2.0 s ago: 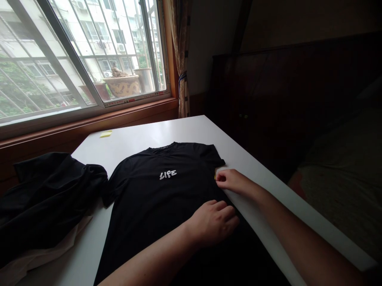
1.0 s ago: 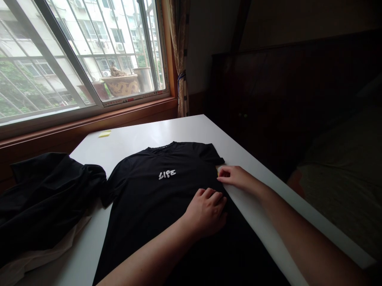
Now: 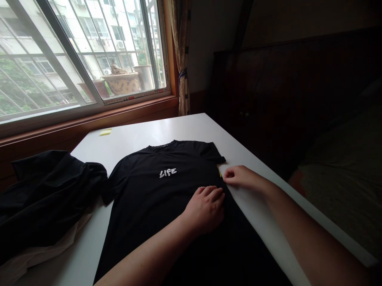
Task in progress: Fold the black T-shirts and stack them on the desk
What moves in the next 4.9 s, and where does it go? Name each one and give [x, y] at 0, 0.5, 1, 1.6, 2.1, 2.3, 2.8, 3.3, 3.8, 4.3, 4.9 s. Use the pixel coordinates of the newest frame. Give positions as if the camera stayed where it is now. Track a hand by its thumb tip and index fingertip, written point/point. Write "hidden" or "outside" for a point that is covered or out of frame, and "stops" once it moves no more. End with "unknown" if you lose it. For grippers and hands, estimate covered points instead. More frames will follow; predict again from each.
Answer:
small yellow sticky note: [220, 174] [221, 175] hidden hidden [206, 159] stops
left hand: [225, 209]/[227, 195] [229, 214]/[232, 197] [229, 213]/[232, 196] [231, 222]/[236, 206] [234, 224]/[239, 207] [233, 225]/[239, 209] [235, 231]/[242, 215] [235, 232]/[243, 216] [238, 245]/[248, 225] [235, 244]/[242, 220] [145, 181]/[143, 169]
right hand: [225, 181]/[226, 183] [224, 179]/[225, 181] [221, 174]/[220, 172] [222, 172]/[220, 170] [219, 169]/[214, 167] [220, 168]/[216, 167] [220, 168]/[217, 167] [219, 166]/[213, 164] [219, 170]/[214, 166] [222, 175]/[214, 166] [221, 174]/[213, 165]

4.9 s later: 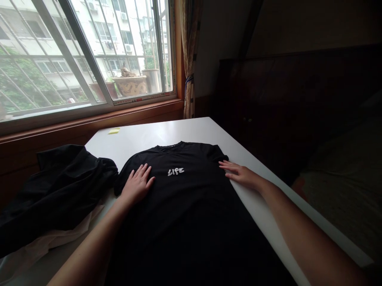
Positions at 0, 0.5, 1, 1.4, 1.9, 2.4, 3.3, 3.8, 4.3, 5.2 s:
black T-shirt with white LIFE print: [181, 207] [176, 198] [173, 189] [172, 191] [170, 197] [169, 201] [170, 202] [174, 199] [176, 197] [175, 196]
left hand: [153, 179]/[151, 168] [150, 168]/[148, 159] [148, 160]/[146, 152] [145, 188]/[149, 177] outside/[136, 269] outside/[135, 275] [179, 218]/[184, 216] [224, 188]/[221, 191] [228, 185]/[224, 186] [226, 183]/[224, 184]
right hand: [226, 175]/[219, 166] [218, 169]/[211, 161] [211, 160]/[204, 154] [212, 168]/[206, 159] [211, 254]/[202, 231] [223, 262]/[208, 259] [276, 270]/[263, 270] [278, 270]/[270, 275] [281, 272]/[275, 278] [268, 243]/[263, 248]

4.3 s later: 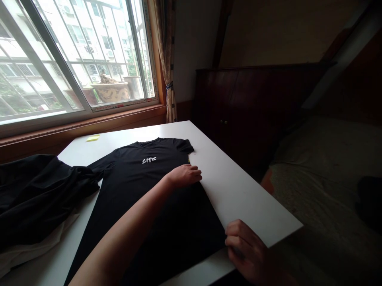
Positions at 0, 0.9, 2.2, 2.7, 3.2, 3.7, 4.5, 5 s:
left hand: [198, 179]/[196, 181] [198, 178]/[197, 179] [202, 184]/[201, 187] [201, 181]/[203, 181] [200, 188]/[200, 184] [177, 276]/[175, 265] [175, 254]/[170, 263] [187, 234]/[183, 238]
right hand: [233, 243]/[227, 248] [225, 222]/[222, 227] [223, 219]/[224, 225] [221, 222]/[219, 223] [223, 222]/[223, 226] [221, 228]/[220, 232] [213, 239]/[200, 235] [240, 232]/[230, 227]

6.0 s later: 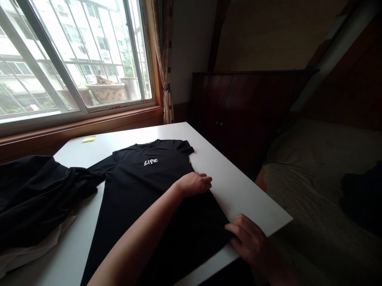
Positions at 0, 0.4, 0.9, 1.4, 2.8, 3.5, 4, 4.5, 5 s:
black T-shirt with white LIFE print: [155, 196] [155, 197] [155, 196] [155, 197] [155, 196] [156, 197] [156, 197] [156, 195] [149, 191]
left hand: [208, 188]/[204, 189] [210, 185]/[206, 186] [211, 185]/[208, 187] [210, 186]/[206, 189] [219, 205]/[218, 205] [218, 197]/[212, 198] [200, 177]/[200, 170] [143, 164]/[137, 160] [130, 162]/[125, 158]
right hand: [237, 232]/[226, 230] [239, 235]/[230, 235] [236, 233]/[228, 224] [241, 226]/[229, 219] [237, 222]/[235, 223] [241, 223]/[240, 227] [237, 226]/[238, 230] [230, 227]/[232, 232] [218, 218]/[219, 224]

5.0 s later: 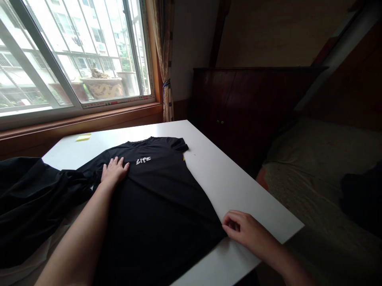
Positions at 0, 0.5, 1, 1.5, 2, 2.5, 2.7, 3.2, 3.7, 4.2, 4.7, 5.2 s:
left hand: [128, 163]/[123, 158] [128, 163]/[128, 160] [154, 269]/[159, 261] [142, 262]/[153, 262] [139, 268]/[151, 268] [157, 257]/[153, 271] [178, 211]/[178, 214] [203, 194]/[197, 197] [204, 195]/[198, 197] [202, 187]/[204, 189] [207, 189]/[209, 187] [197, 187]/[197, 187]
right hand: [226, 225]/[227, 232] [219, 229]/[222, 234] [217, 229]/[214, 228] [201, 237]/[198, 229] [215, 231]/[204, 230] [232, 230]/[223, 235] [231, 232]/[223, 236] [231, 233]/[222, 236] [232, 232]/[225, 235] [234, 231]/[232, 231] [234, 234]/[230, 234] [235, 234]/[232, 239]

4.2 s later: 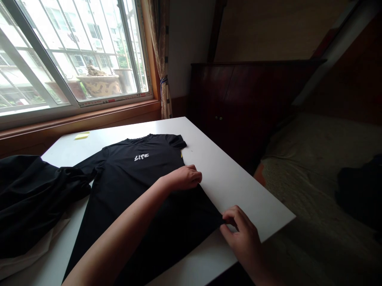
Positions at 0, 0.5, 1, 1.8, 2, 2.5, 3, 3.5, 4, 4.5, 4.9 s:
left hand: [198, 181]/[200, 183] [203, 183]/[205, 181] [192, 182]/[193, 182] [187, 173]/[191, 171] [186, 175]/[190, 170] [193, 181]/[192, 183] [198, 182]/[195, 185] [197, 180]/[197, 181] [200, 180]/[199, 183] stops
right hand: [227, 222]/[225, 222] [227, 225]/[224, 225] [229, 225]/[225, 229] [222, 220]/[223, 225] [223, 220]/[223, 226] [226, 229]/[221, 227] [216, 226]/[213, 223] [225, 225]/[219, 221] [226, 221]/[223, 216] [222, 226]/[217, 215] [232, 218]/[222, 211]

